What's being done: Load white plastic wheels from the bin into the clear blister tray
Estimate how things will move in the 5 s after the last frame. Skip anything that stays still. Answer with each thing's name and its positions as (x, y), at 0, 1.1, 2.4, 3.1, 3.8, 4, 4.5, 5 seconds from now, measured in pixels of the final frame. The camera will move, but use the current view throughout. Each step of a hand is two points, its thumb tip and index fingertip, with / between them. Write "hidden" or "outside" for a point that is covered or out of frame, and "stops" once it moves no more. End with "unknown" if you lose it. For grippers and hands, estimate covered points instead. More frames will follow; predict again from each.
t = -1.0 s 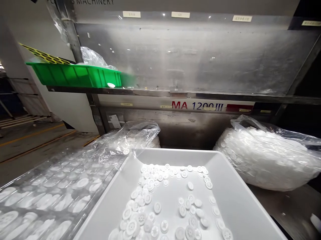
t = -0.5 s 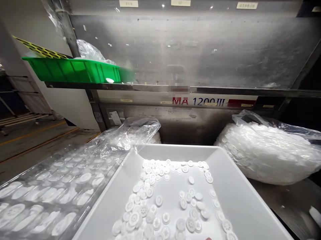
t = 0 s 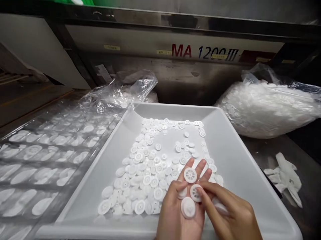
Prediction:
handful of white plastic wheels: (190, 192) (200, 196) (195, 192) stops
handful of white plastic wheels: (221, 207) (232, 178) (240, 191) (254, 188) hidden hidden hidden (243, 201)
left hand: (186, 178)/(190, 162) (197, 180)/(205, 164) (186, 174)/(196, 162) stops
right hand: (203, 195)/(198, 191) (207, 172)/(202, 176) (215, 190)/(212, 190) (227, 177)/(220, 176) (210, 196)/(203, 192) (210, 196)/(203, 191) unknown

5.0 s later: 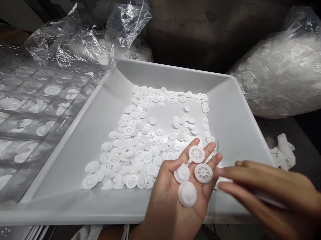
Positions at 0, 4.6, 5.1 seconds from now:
handful of white plastic wheels: (192, 174) (24, 74) (21, 73)
left hand: (184, 154)/(197, 140) (40, 84)/(33, 77) (42, 78)/(32, 69)

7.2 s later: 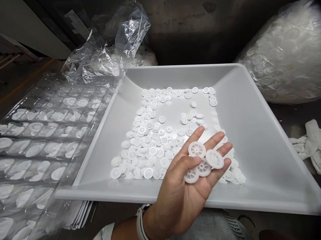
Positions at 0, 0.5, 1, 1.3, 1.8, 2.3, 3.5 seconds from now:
handful of white plastic wheels: (202, 162) (202, 163) (201, 165) (203, 164) (200, 162) (198, 160) (234, 168)
left hand: (204, 154)/(201, 129) (208, 158)/(202, 128) (209, 160)/(203, 128) (206, 160)/(204, 130) (192, 147)/(202, 131) (185, 144)/(194, 128) (242, 172)/(243, 140)

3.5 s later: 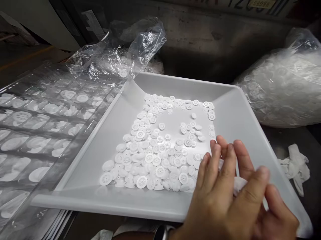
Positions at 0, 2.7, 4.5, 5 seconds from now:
handful of white plastic wheels: (238, 185) (41, 82) hidden hidden
large handful of white plastic wheels: hidden hidden (187, 188) (207, 172)
left hand: (247, 190)/(248, 158) (47, 70)/(44, 70) unknown

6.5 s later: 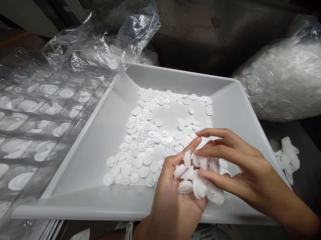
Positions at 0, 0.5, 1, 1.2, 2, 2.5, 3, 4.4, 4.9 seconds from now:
large handful of white plastic wheels: (200, 177) (200, 178) (204, 178) (204, 179) (206, 179) (204, 177) (205, 179) (207, 180) (208, 182)
left hand: (184, 150)/(194, 140) (185, 150)/(195, 138) (189, 155)/(205, 139) (190, 153)/(207, 136) (190, 152)/(208, 141) (189, 155)/(205, 139) (190, 158)/(210, 139) (190, 158)/(211, 140) (194, 159)/(214, 138)
right hand: (203, 172)/(197, 157) (207, 169)/(204, 160) (202, 168)/(197, 153) (206, 161)/(199, 153) (210, 157)/(205, 138) (221, 165)/(212, 130) (216, 166)/(209, 143) (219, 157)/(214, 139) (219, 156)/(215, 137)

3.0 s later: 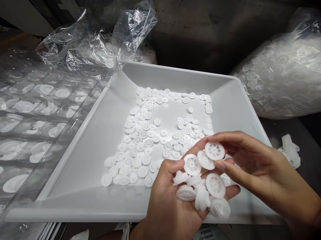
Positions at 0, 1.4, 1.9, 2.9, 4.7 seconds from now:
large handful of white plastic wheels: (203, 179) (205, 180) (206, 182) (195, 169) hidden
left hand: (188, 158)/(209, 137) (188, 157)/(209, 138) (191, 158)/(212, 137) (178, 155)/(194, 136) unknown
right hand: (214, 165)/(207, 142) (218, 156)/(213, 137) (217, 155)/(214, 136) (227, 169)/(214, 162) unknown

